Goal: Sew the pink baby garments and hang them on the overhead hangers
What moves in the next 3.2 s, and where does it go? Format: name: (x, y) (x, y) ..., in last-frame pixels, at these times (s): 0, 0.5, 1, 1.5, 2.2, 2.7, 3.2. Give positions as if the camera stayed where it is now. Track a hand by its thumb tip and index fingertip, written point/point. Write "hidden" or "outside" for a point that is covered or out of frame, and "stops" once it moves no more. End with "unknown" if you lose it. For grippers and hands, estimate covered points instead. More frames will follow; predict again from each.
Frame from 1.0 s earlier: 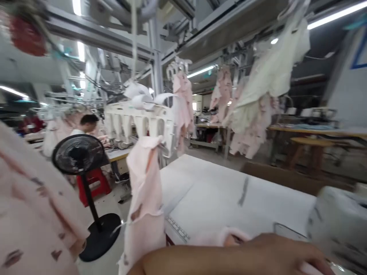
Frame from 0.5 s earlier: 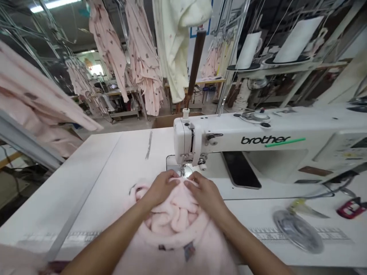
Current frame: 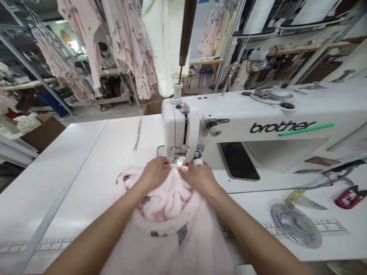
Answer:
pink fleece baby garment: (169, 225) (171, 217) (169, 213) (169, 220) stops
left hand: (169, 166)/(171, 170) (169, 164)/(172, 165) (170, 163)/(172, 164) (169, 161)/(172, 159) (168, 160)/(171, 159) (168, 160)/(172, 155) (168, 162)/(172, 159)
right hand: (183, 167)/(183, 169) (186, 166)/(185, 169) (185, 165)/(184, 168) (184, 163)/(183, 167) (183, 162)/(184, 166) (186, 159)/(186, 166) (190, 160)/(187, 165)

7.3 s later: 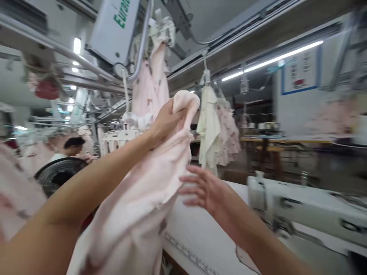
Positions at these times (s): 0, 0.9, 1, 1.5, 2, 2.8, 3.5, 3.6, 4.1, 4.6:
pink fleece baby garment: (140, 202) (233, 264) (241, 270) (214, 235) (219, 245) outside (250, 274) (251, 272) outside outside
left hand: (185, 112)/(186, 108) (246, 238)/(246, 242) (256, 251)/(258, 259) unknown
right hand: (206, 187)/(187, 179) (264, 251)/(258, 267) (279, 265)/outside outside (248, 252)/(241, 251) (254, 251)/(253, 272) (268, 243)/(267, 250) (270, 241)/(271, 252) (278, 251)/(278, 257) (279, 247)/(279, 253)

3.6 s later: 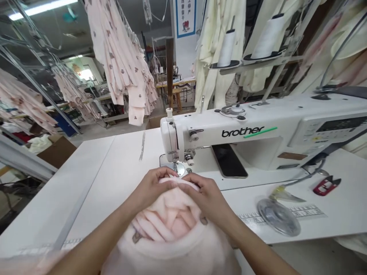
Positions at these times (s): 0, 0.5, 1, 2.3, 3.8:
pink fleece baby garment: (171, 233) (176, 226) (178, 223) (178, 216) (179, 219)
left hand: (179, 184)/(177, 182) (174, 174)/(176, 176) (173, 170)/(175, 173) (172, 167)/(174, 167) (170, 165)/(174, 164)
right hand: (181, 183)/(182, 190) (184, 174)/(185, 178) (185, 170)/(185, 173) (184, 167)/(184, 171) (186, 162)/(187, 165)

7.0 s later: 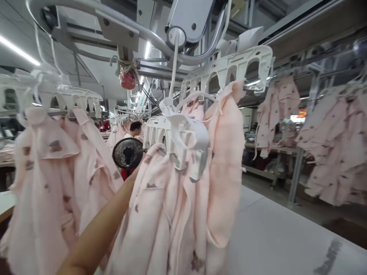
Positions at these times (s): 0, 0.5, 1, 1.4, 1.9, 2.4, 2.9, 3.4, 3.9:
pink fleece baby garment: hidden (147, 210) (252, 226) outside outside outside outside outside outside

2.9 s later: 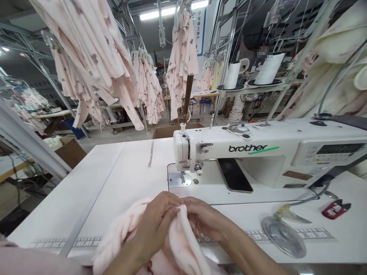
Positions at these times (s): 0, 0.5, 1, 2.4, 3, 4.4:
pink fleece baby garment: (169, 244) (177, 246) (183, 236) (184, 224) (187, 236) (185, 231)
left hand: (174, 204)/(179, 209) (181, 194)/(186, 190) (184, 184)/(181, 188) (179, 179)/(180, 179) (179, 176)/(179, 177) (178, 175)/(180, 174)
right hand: (176, 203)/(179, 212) (187, 196)/(182, 202) (189, 183)/(192, 189) (193, 177)/(192, 183) (191, 176)/(192, 181) (198, 171)/(195, 180)

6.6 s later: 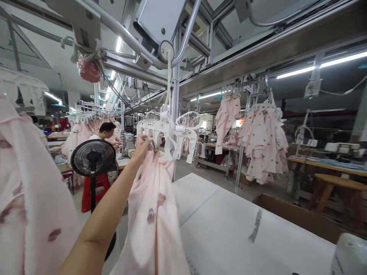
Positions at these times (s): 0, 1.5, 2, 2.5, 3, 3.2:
pink fleece baby garment: hidden hidden (209, 197) outside outside outside

